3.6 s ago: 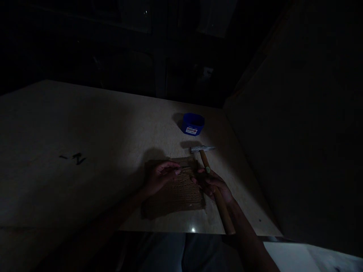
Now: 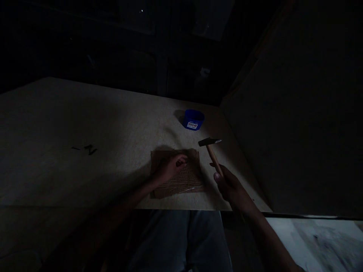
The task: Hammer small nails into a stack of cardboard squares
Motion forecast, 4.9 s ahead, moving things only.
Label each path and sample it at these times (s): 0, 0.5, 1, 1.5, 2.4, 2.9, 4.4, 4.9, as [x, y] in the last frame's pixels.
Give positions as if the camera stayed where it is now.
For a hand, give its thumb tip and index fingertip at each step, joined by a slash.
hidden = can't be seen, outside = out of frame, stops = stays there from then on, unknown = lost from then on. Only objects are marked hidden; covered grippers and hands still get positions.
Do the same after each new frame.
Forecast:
wooden-handled hammer: hidden [210, 189] [211, 187] [207, 183] [202, 177] [203, 177] [214, 191] [210, 192]
left hand: [185, 164]/[188, 159] [184, 165]/[185, 156] [184, 165]/[184, 156] [183, 165]/[185, 158] [185, 164]/[186, 157] [185, 165]/[186, 158] [184, 164]/[185, 167] [184, 164]/[185, 168]

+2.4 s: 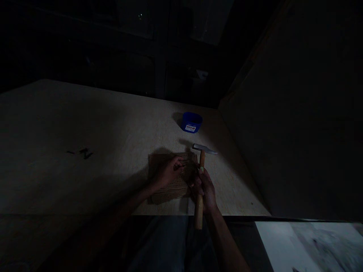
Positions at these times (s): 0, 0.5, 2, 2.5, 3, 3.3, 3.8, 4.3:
wooden-handled hammer: [201, 181] [201, 181] [213, 196] [208, 197] [212, 196] [214, 196] [208, 195] [212, 194]
left hand: [183, 167]/[185, 161] [183, 168]/[185, 161] [183, 168]/[184, 171] stops
right hand: [199, 170]/[198, 169] [199, 170]/[197, 168] [204, 191]/[200, 177] [203, 192]/[198, 178] unknown

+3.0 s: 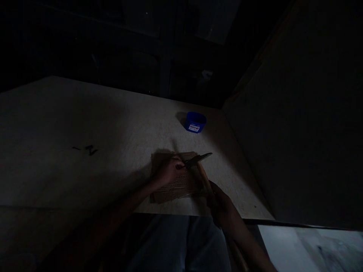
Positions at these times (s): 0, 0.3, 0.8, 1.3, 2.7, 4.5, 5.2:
wooden-handled hammer: [215, 197] [218, 197] [211, 196] [215, 195] [221, 179] stops
small dark nail: hidden hidden hidden hidden hidden [35, 162] [148, 153]
left hand: [184, 168]/[185, 170] [185, 167]/[185, 170] [184, 167]/[184, 172] [184, 168]/[185, 171] [92, 156]/[94, 150] [33, 165]/[38, 171] [147, 153]/[146, 151]

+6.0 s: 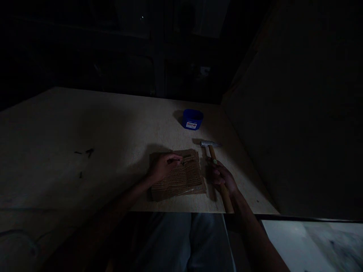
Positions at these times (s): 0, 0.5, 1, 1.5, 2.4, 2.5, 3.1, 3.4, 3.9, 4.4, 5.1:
wooden-handled hammer: [219, 173] [219, 175] [219, 178] [201, 175] [203, 176] [203, 176] [212, 190] [206, 190] [207, 191] [205, 187] [203, 183]

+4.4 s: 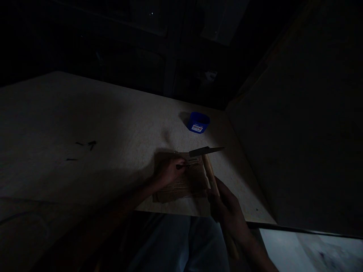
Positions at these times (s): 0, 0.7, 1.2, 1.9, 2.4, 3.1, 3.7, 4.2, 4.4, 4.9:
wooden-handled hammer: [211, 193] [208, 188] [208, 189] [216, 193] [218, 198] [218, 197] [217, 195] [216, 194] [216, 194] [211, 195]
small dark nail: [71, 159] [71, 159] [71, 159] [71, 159] [70, 161] [68, 162] [177, 161] [183, 161] [187, 162] [184, 164]
left hand: [185, 168]/[188, 165] [186, 168]/[190, 166] [187, 168]/[189, 167] [182, 174]/[188, 159] [66, 162]/[66, 152] [69, 161]/[76, 159] [175, 153]/[170, 156] [182, 162]/[181, 157] [184, 162]/[186, 161] [181, 164]/[185, 164]

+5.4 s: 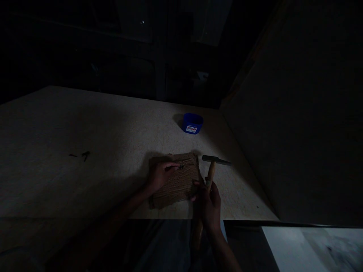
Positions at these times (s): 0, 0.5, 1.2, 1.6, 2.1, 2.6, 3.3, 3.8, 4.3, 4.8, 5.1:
wooden-handled hammer: [205, 196] [205, 196] [205, 196] [207, 198] [211, 196] [208, 196] [205, 198] [200, 181] [201, 181] [207, 182] [220, 180]
left hand: [177, 167]/[180, 166] [177, 168]/[180, 167] [176, 168]/[180, 166] [177, 169]/[180, 166] [177, 169]/[178, 165] [177, 170]/[178, 166] [177, 170]/[178, 167] [177, 169]/[178, 167] [177, 169]/[178, 165] [168, 168]/[173, 161] [96, 158]/[97, 150]
right hand: [203, 184]/[201, 181] [202, 183]/[201, 182] [202, 184]/[200, 181] [202, 186]/[200, 182] [203, 193]/[198, 186] [199, 194]/[193, 180] [197, 193]/[192, 182] [193, 170]/[193, 167] [198, 172]/[197, 171] [203, 174]/[203, 168] [220, 176]/[220, 165]

